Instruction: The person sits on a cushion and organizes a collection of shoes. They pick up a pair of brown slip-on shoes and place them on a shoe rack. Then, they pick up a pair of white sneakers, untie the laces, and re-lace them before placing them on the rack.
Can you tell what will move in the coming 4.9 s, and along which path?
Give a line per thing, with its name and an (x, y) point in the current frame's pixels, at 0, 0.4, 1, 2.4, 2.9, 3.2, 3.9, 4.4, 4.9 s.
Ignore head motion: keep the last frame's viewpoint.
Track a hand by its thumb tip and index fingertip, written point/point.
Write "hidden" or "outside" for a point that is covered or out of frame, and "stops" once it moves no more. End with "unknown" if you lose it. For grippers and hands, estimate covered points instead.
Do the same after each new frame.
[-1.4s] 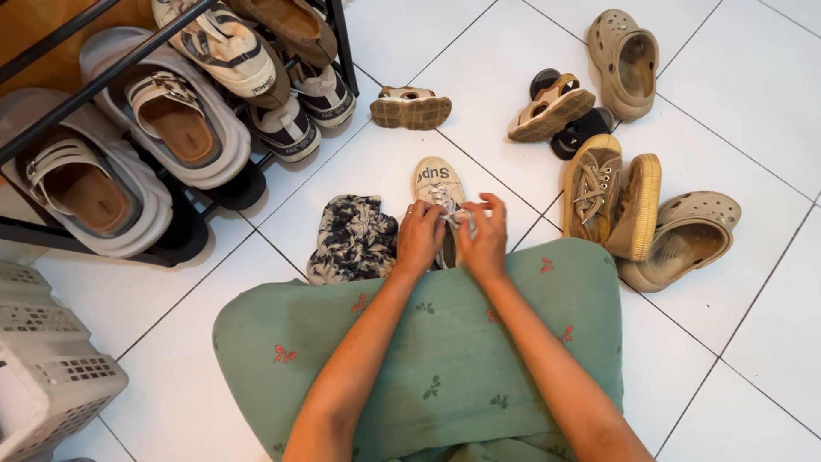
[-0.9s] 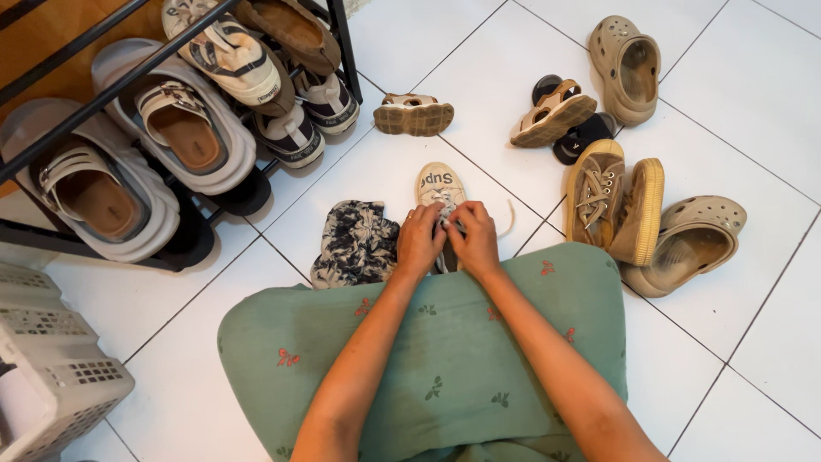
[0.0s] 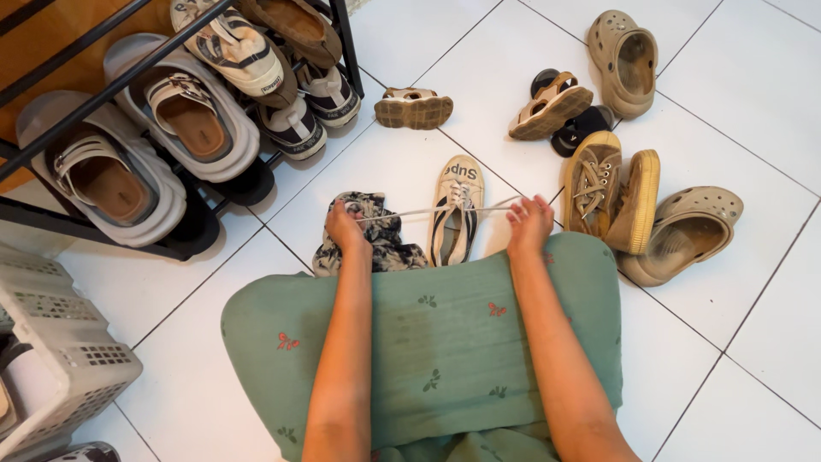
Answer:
white sneaker with black lettering: (457, 210) (453, 207) (429, 219) stops
white shoelace: (449, 209) (446, 213) (434, 223) (428, 216) (432, 217) (422, 214) (425, 221) stops
left hand: (336, 197)/(341, 208) (443, 233)/(437, 213) (432, 227)/(437, 219) (410, 212)/(412, 207) (424, 217)/(423, 214) (391, 209)/(367, 195) (427, 232)/(422, 224) stops
right hand: (531, 199)/(537, 198) (455, 225)/(462, 215) (442, 230)/(445, 226) (443, 228)/(450, 229) (443, 228)/(450, 228) (444, 229)/(441, 216) (445, 225)/(442, 211) (441, 228)/(440, 214) (448, 226)/(447, 214)

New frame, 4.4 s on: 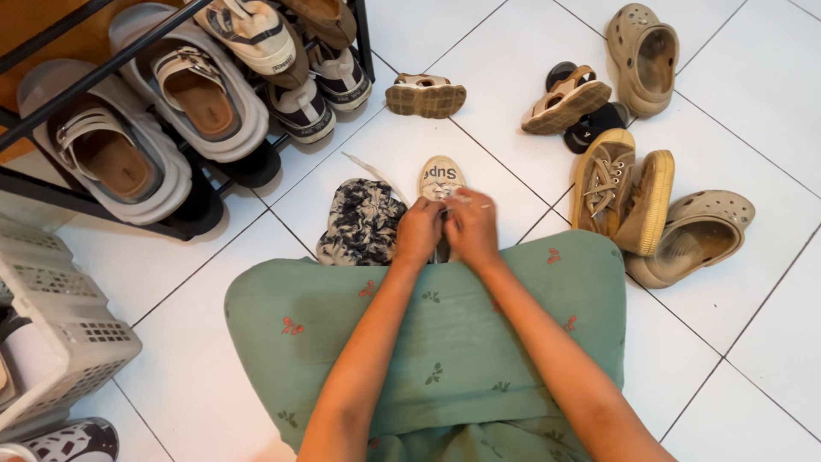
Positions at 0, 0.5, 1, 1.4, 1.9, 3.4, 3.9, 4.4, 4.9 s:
left hand: (439, 214)/(443, 205) (440, 214)/(437, 207) (440, 212)/(439, 205) (440, 218)/(441, 198) (442, 215)/(445, 203) (441, 212)/(445, 204) (423, 200)/(423, 199) (440, 214)/(441, 209) (412, 203)/(418, 205)
right hand: (455, 215)/(455, 202) (462, 214)/(461, 202) (461, 209)/(463, 198) (469, 209)/(471, 203) (452, 221)/(458, 215) (451, 220)/(452, 212) (453, 215)/(458, 214) (453, 220)/(453, 210) (448, 231)/(455, 215)

